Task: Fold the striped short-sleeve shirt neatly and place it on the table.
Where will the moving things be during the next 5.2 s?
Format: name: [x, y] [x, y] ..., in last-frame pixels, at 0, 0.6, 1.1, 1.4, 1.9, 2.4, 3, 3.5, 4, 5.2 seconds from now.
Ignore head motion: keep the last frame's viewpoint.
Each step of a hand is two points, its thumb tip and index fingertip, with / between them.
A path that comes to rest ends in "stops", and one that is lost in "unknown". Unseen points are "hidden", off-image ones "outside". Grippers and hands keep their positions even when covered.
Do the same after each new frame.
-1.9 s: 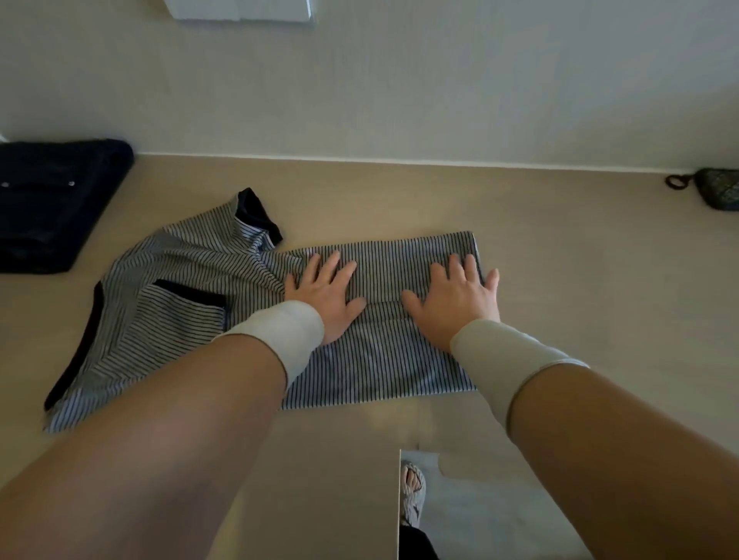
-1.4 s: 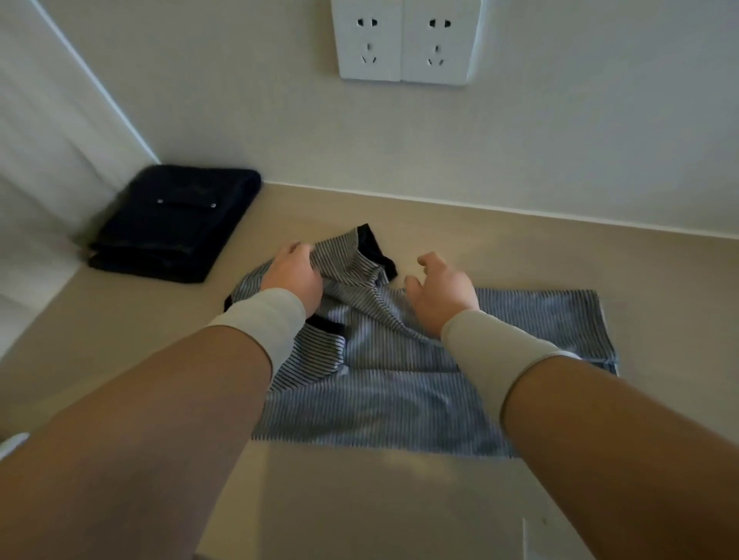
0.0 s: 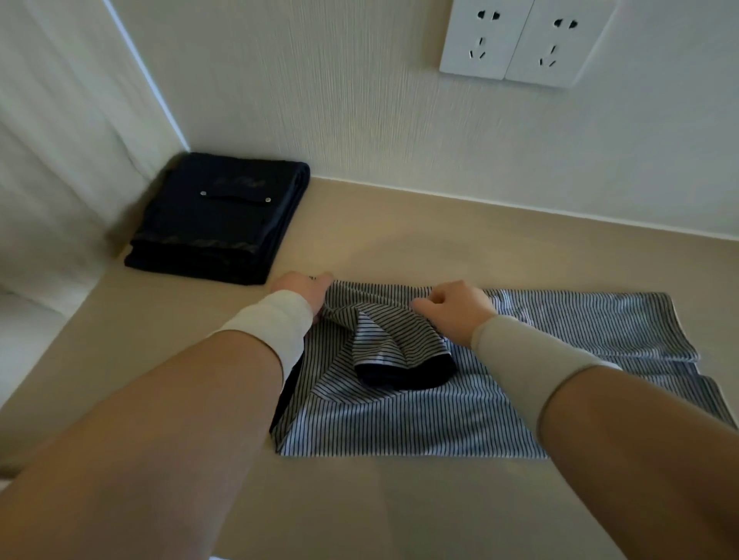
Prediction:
striped short-sleeve shirt: [468, 375] [455, 368] [472, 383] [476, 386] [456, 394] [480, 359] [464, 371] [494, 371] [492, 352] [486, 367]
left hand: [328, 275]/[320, 297] [306, 290]/[298, 275] [372, 329]/[347, 343] [368, 329]/[361, 334] [376, 313]/[374, 292] [368, 304]/[362, 278] [436, 307]/[438, 269] [512, 312]/[493, 270] [589, 325]/[568, 285] [494, 294]/[499, 313]
right hand: [415, 300]/[433, 320] [430, 311]/[443, 284] [408, 338]/[439, 342] [446, 324]/[445, 320] [426, 316]/[417, 294] [388, 316]/[403, 287] [473, 313]/[469, 291] [539, 308]/[549, 281] [619, 314]/[631, 287] [566, 301]/[557, 310]

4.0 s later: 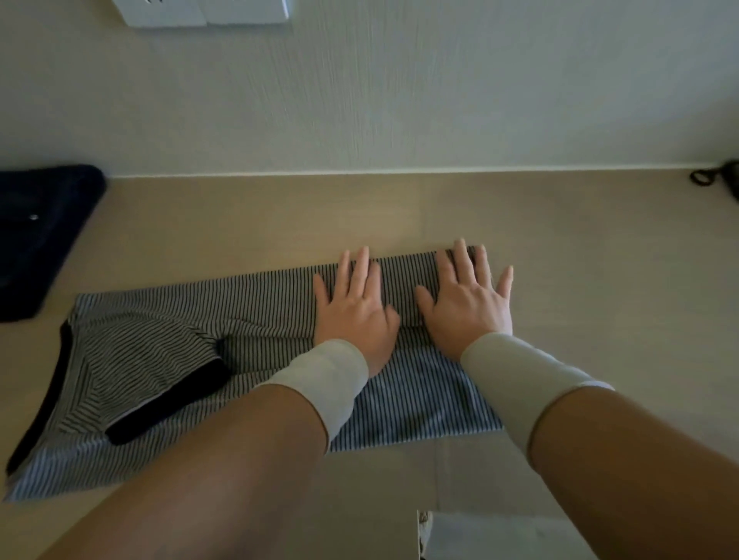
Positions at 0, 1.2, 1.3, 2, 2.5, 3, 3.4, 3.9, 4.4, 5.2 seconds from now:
striped short-sleeve shirt: [283, 352] [257, 375] [234, 385] [196, 356] [253, 364] [211, 349] [209, 352] [209, 362] [168, 374] [121, 371]
left hand: [392, 302]/[374, 259] [259, 289]/[281, 308] [247, 289]/[269, 322] [300, 324]/[297, 282] [267, 271]/[266, 266] [308, 311]/[302, 270] [306, 309]/[299, 269] [322, 366]/[302, 310] [145, 301]/[171, 299] [79, 404]/[73, 424]
right hand: [423, 283]/[446, 248] [319, 288]/[330, 296] [285, 313]/[294, 323] [332, 333]/[336, 292] [348, 275]/[339, 247] [334, 284]/[352, 247] [338, 295]/[344, 256] [367, 323]/[383, 295] [230, 305]/[222, 309] [194, 319]/[219, 283]

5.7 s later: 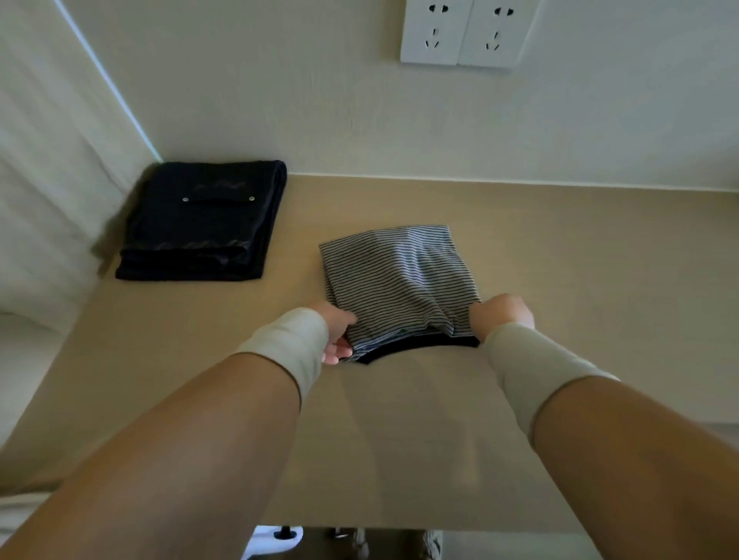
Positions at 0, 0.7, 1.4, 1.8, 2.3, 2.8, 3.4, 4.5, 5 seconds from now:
striped short-sleeve shirt: [400, 291] [413, 290] [409, 292] [409, 291] [412, 293] [412, 298] [416, 300] [417, 303] [413, 213]
left hand: [355, 318]/[349, 329] [363, 285]/[360, 290] [359, 304]/[349, 323] [358, 298]/[361, 305] [370, 317]/[362, 344] [349, 304]/[336, 306] [410, 281]/[392, 246] [376, 278]/[359, 298] [335, 242]/[349, 239]
right hand: [484, 310]/[484, 326] [485, 264]/[485, 283] [475, 265]/[479, 288] [470, 259]/[470, 277] [477, 266]/[480, 281] [481, 257]/[478, 254] [465, 230]/[466, 238] [457, 258]/[461, 266] [495, 224]/[477, 217]

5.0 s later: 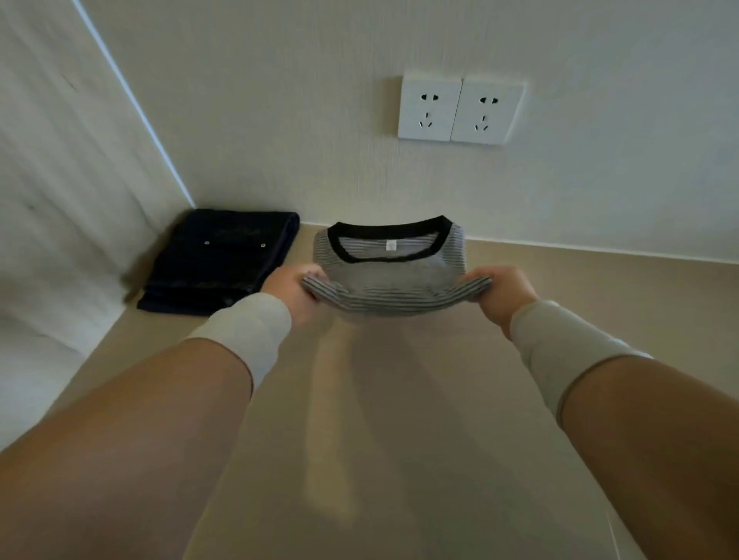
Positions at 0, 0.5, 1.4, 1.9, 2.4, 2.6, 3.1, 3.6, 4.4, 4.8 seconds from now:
striped short-sleeve shirt: [393, 274] [381, 344] [381, 343] [381, 343] [380, 343] [381, 342] [383, 340] [382, 342] [399, 361] [372, 342]
left hand: [318, 296]/[330, 294] [303, 346]/[301, 349] [315, 338]/[303, 345] [313, 335]/[306, 344] [308, 334]/[307, 350] [308, 335]/[308, 348] [373, 334]/[363, 305] [332, 331]/[307, 310] [329, 354]/[324, 358] [318, 315]/[318, 319]
right hand: [473, 289]/[455, 281] [457, 347]/[456, 367] [452, 338]/[451, 344] [452, 331]/[454, 335] [452, 325]/[449, 327] [456, 316]/[452, 318] [398, 332]/[412, 306] [442, 331]/[455, 316] [441, 341]/[448, 356] [409, 316]/[413, 311]

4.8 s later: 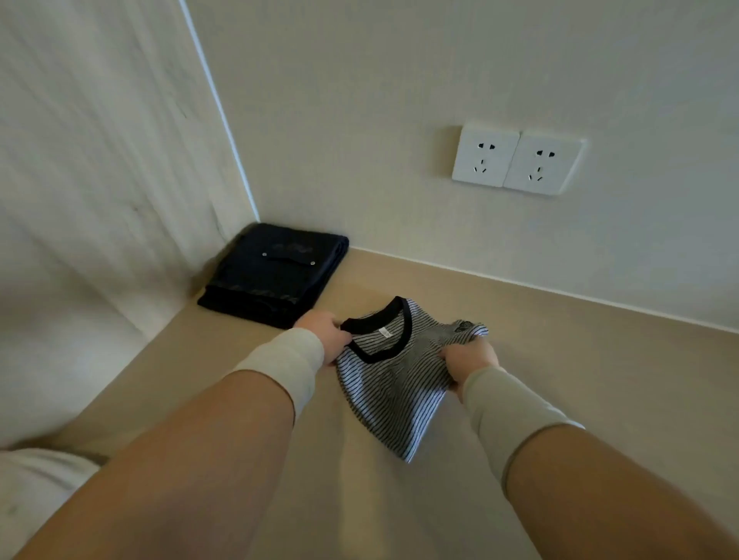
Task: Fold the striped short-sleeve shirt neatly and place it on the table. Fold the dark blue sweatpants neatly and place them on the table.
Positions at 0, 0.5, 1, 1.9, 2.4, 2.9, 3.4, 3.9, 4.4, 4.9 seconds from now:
striped short-sleeve shirt: [398, 369] [263, 245] [261, 267] [262, 263] [266, 263] [264, 259] [262, 263] [235, 271] stops
left hand: [351, 334]/[351, 338] [204, 239]/[208, 236] [211, 279]/[214, 284] [216, 271]/[221, 274] [214, 271]/[210, 275] [251, 282]/[250, 262] [249, 284]/[247, 259] [196, 363]/[173, 312] outside outside
right hand: [438, 351]/[444, 346] [320, 223]/[332, 203] [303, 276]/[322, 257] [290, 253]/[311, 256] [304, 263]/[323, 252] [260, 278]/[290, 261] [260, 297]/[284, 270] [212, 362]/[229, 319] [57, 533]/[90, 461] outside/[29, 555]

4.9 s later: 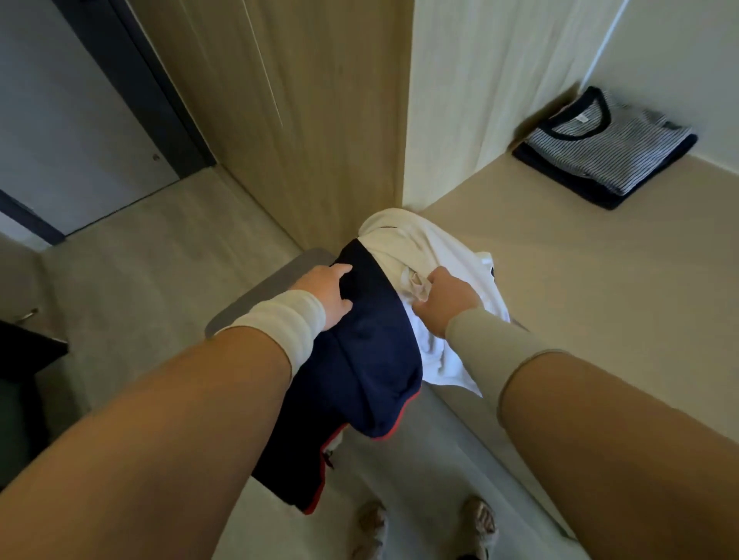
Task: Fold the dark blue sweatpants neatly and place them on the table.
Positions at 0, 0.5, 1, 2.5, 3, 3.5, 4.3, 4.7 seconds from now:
dark blue sweatpants with red waistband: [346, 364] [313, 371] [294, 354] hidden hidden outside hidden outside
left hand: [349, 296]/[346, 259] [327, 277]/[321, 281] [337, 266]/[328, 237] unknown
right hand: [419, 295]/[435, 281] [322, 300]/[348, 284] [334, 175]/[325, 182] unknown

